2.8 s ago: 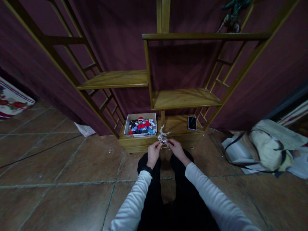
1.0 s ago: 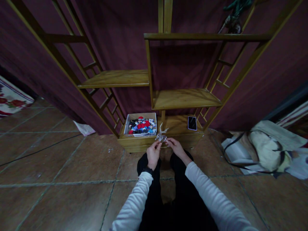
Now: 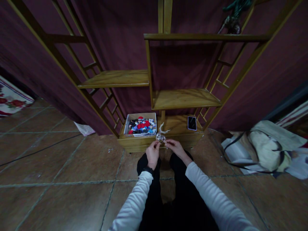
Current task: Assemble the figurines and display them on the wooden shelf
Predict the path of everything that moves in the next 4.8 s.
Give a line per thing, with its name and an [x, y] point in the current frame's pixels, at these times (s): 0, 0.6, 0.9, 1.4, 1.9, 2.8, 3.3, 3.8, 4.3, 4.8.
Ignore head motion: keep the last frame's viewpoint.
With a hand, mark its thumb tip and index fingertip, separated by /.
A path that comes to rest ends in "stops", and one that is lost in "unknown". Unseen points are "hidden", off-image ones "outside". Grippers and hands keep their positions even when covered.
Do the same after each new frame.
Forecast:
left hand: [159, 144]/[159, 142] [161, 143]/[162, 143] [162, 145]/[164, 144] [164, 146]/[165, 145] [156, 139]/[159, 140] stops
right hand: [166, 145]/[165, 142] [168, 141]/[166, 140] [167, 143]/[163, 143] [168, 142]/[165, 141] [169, 141]/[167, 140] [169, 141]/[167, 140] [172, 139]/[168, 141] [168, 142]/[165, 141] stops

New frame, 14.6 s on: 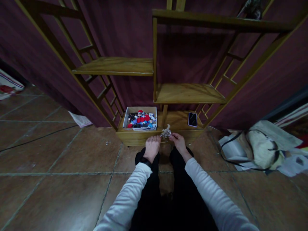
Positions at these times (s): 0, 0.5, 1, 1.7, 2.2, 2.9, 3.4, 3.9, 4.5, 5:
left hand: [160, 140]/[159, 139] [160, 140]/[159, 140] [160, 141]/[159, 141] [160, 142]/[159, 142] [161, 140]/[159, 141] [163, 139]/[162, 139] [165, 141]/[165, 141] [165, 139]/[165, 139] [169, 144]/[167, 142] [162, 138]/[161, 137]

